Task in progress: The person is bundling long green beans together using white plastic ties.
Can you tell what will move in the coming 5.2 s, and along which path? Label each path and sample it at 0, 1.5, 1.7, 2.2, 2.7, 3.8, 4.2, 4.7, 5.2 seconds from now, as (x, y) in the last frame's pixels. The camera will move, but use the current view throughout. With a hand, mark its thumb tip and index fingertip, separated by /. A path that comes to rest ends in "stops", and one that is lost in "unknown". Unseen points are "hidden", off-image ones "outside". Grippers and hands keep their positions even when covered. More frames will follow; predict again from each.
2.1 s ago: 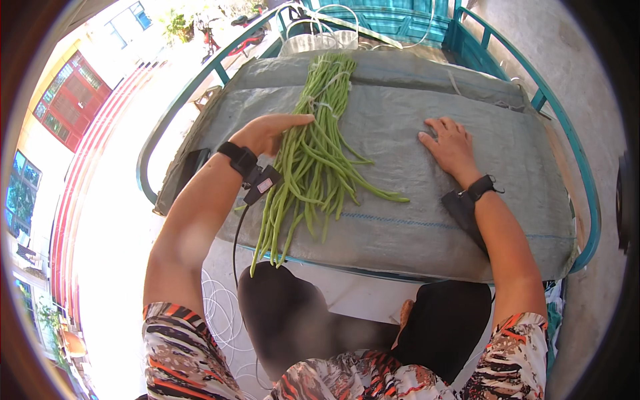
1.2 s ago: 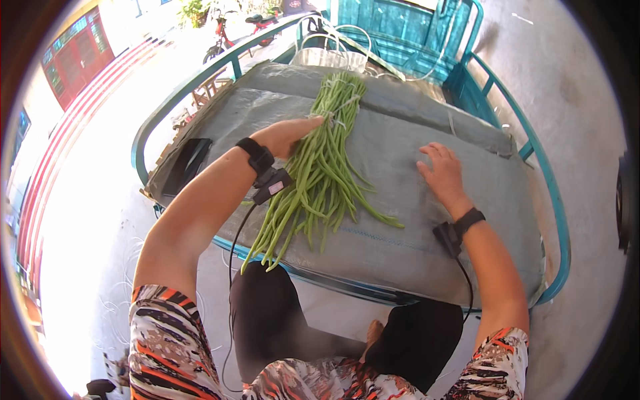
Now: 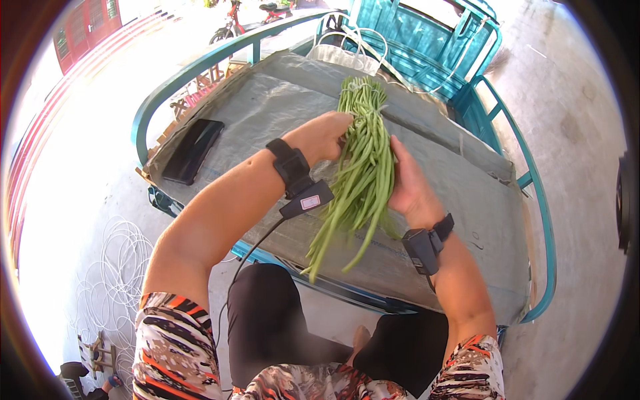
large tied bundle of long green beans: (362, 165) (402, 174) (399, 172) (426, 212) (478, 280) (516, 255) (513, 257) (524, 240) (509, 215)
left hand: (361, 120)/(370, 127) (349, 100)/(384, 108) (351, 93)/(384, 103) (351, 102)/(396, 114) (433, 146)/(461, 161) (504, 226)/(501, 222) (473, 162)/(474, 173) (229, 25)/(247, 36) (376, 145)/(392, 145)
right hand: (396, 138)/(371, 141) (420, 147)/(391, 149) (419, 158)/(391, 161) (468, 220)/(433, 222) (513, 312)/(481, 308) (526, 282)/(518, 276) (520, 287)/(520, 280) (502, 260)/(508, 249) (520, 218)/(524, 215)

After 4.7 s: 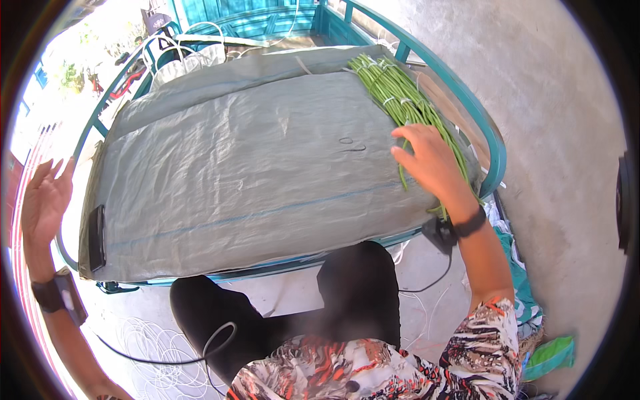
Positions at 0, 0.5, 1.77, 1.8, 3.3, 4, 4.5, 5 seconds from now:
large tied bundle of long green beans: (412, 112) (398, 97) (409, 109) (402, 109) (318, 116) stops
small bunch of long green beans: hidden hidden hidden hidden (343, 102) (330, 94) (311, 121) (322, 135)
long white plastic tie: hidden hidden hidden hidden (339, 85) (331, 74) (325, 65) (338, 28)
left hand: (49, 163)/(63, 155) (169, 151)/(181, 140) (191, 162)/(195, 158) (191, 161)/(196, 158) (201, 165)/(207, 161) (206, 164)/(212, 160) stops
right hand: (400, 149)/(400, 133) (413, 93)/(417, 88) (420, 67)/(428, 67) (414, 64)/(423, 65) (345, 75)/(351, 74) (333, 41)/(338, 45) (325, 21)/(324, 27) outside

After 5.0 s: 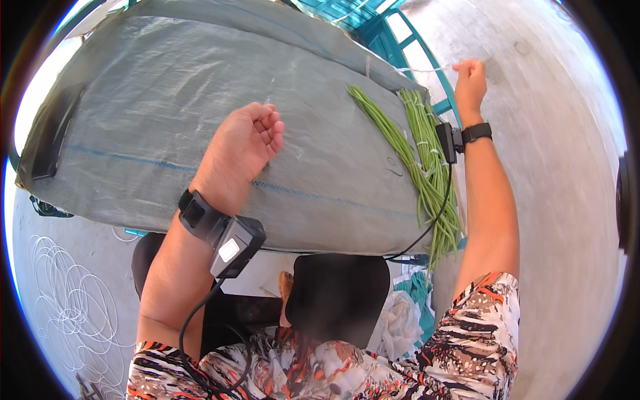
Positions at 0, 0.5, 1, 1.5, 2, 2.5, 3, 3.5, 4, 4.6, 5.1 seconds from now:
small bunch of long green beans: (406, 155) (415, 163) (410, 167) (407, 172) (419, 151) (402, 164) (397, 154) (410, 152) stops
long white plastic tie: (425, 70) (394, 102) stops
short white plastic tie: (412, 165) (412, 171) (412, 176) (406, 173) (423, 157) (401, 167) (385, 141) (448, 131) (448, 127) hidden hidden
left hand: (271, 109)/(276, 108) (268, 106)/(275, 106) (266, 105)/(272, 105) (267, 106)/(274, 105) (268, 104)/(275, 104) (270, 104)/(276, 105) (270, 105)/(277, 105) (271, 105)/(277, 105) (272, 106)/(279, 105) (265, 85)/(274, 84) (274, 99)/(285, 100)
right hand: (462, 65)/(463, 67) (421, 166)/(422, 170) (411, 180)/(416, 180) (412, 160)/(412, 163) (431, 151)/(429, 152) (412, 147)/(412, 145) (398, 148)/(401, 146) (470, 120)/(468, 121) (454, 129)/(458, 125) (384, 130)/(390, 128) (314, 173)/(319, 168)

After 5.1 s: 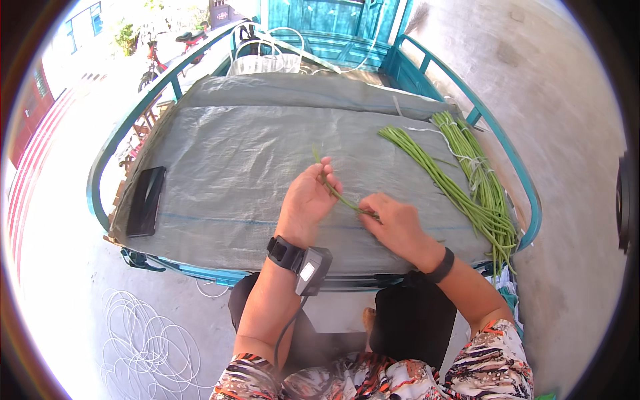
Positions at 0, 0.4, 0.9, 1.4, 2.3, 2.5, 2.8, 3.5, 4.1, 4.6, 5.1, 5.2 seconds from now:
handful of long green beans: (347, 202) (364, 208) (362, 212) (355, 211) (354, 196) (353, 197) (351, 201) (358, 211) (361, 216) (367, 213) (359, 202) (358, 201)
left hand: (321, 163)/(330, 161) (313, 162)/(321, 159) (315, 163)/(322, 158) (322, 164)/(330, 163) (327, 156)/(341, 149) (328, 157)/(341, 151) (321, 157)/(336, 158) (309, 167)/(318, 168) (323, 167)/(330, 166) (327, 164)/(335, 162) (327, 163)/(337, 157) (328, 161)/(337, 154)
right hand: (366, 215)/(369, 211) (426, 198)/(433, 198) (422, 159)/(427, 156) (386, 177)/(388, 164) (365, 202)/(368, 194) (364, 202)/(367, 193) (354, 209)/(359, 198) (443, 186)/(451, 189) (421, 158)/(427, 160) (421, 135)/(426, 132) (365, 203)/(367, 198) (366, 202)/(368, 197)

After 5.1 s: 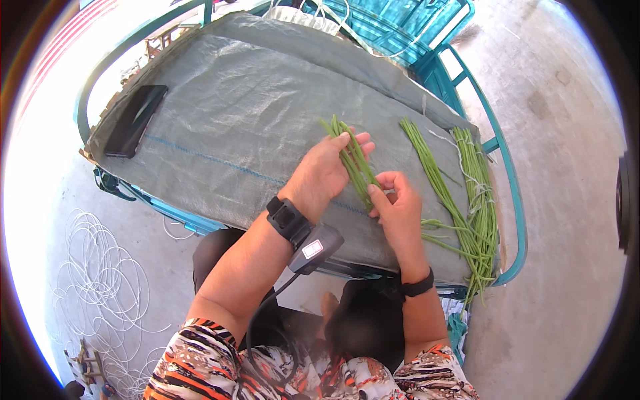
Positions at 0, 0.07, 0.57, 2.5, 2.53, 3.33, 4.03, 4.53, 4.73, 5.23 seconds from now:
handful of long green beans: (365, 185) (364, 183) (369, 182) (367, 189) (368, 191) (363, 200) (368, 202) (371, 202) (371, 201) (368, 195)
thin single green bean: hidden hidden hidden hidden hidden hidden hidden (480, 94) (493, 104) (366, 139)
left hand: (345, 134)/(356, 132) (347, 132)/(357, 129) (356, 126)/(368, 119) (319, 125)/(328, 135) (319, 126)/(328, 136) (331, 134)/(337, 143) (338, 137)/(346, 143) (344, 127)/(358, 133) (349, 126)/(362, 131) (354, 122)/(367, 124)
right hand: (373, 188)/(376, 184) (374, 187)/(377, 183) (377, 184)/(382, 181) (442, 217)/(441, 208) (454, 220)/(453, 212) (407, 134)/(410, 132) (415, 124)/(417, 125) (515, 77)/(516, 76) (526, 84)/(525, 80) (363, 117)/(362, 117)

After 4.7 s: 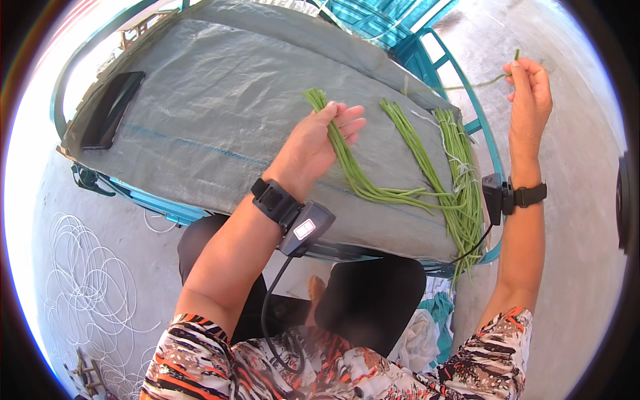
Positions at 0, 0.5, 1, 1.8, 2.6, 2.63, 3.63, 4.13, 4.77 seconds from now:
handful of long green beans: (357, 180) (354, 174) (352, 177) (363, 175) (354, 166) (353, 167) (354, 177) (357, 173) (353, 166)
thin single green bean: (480, 84) (351, 118) hidden hidden hidden hidden hidden hidden hidden
left hand: (333, 105)/(347, 110) (338, 101)/(351, 103) (338, 105)/(351, 111) (330, 99)/(344, 102) (329, 96)/(334, 107) (329, 97)/(332, 108) (325, 103)/(332, 111) (325, 103)/(338, 106) (318, 101)/(330, 101)
right hand: (514, 66)/(513, 63) (348, 95)/(347, 96) (343, 92)/(343, 98) (377, 141)/(368, 143) (368, 178)/(365, 167) (369, 179)/(366, 168) (412, 147)/(417, 145) (384, 149)/(388, 143) (380, 164)/(376, 164)

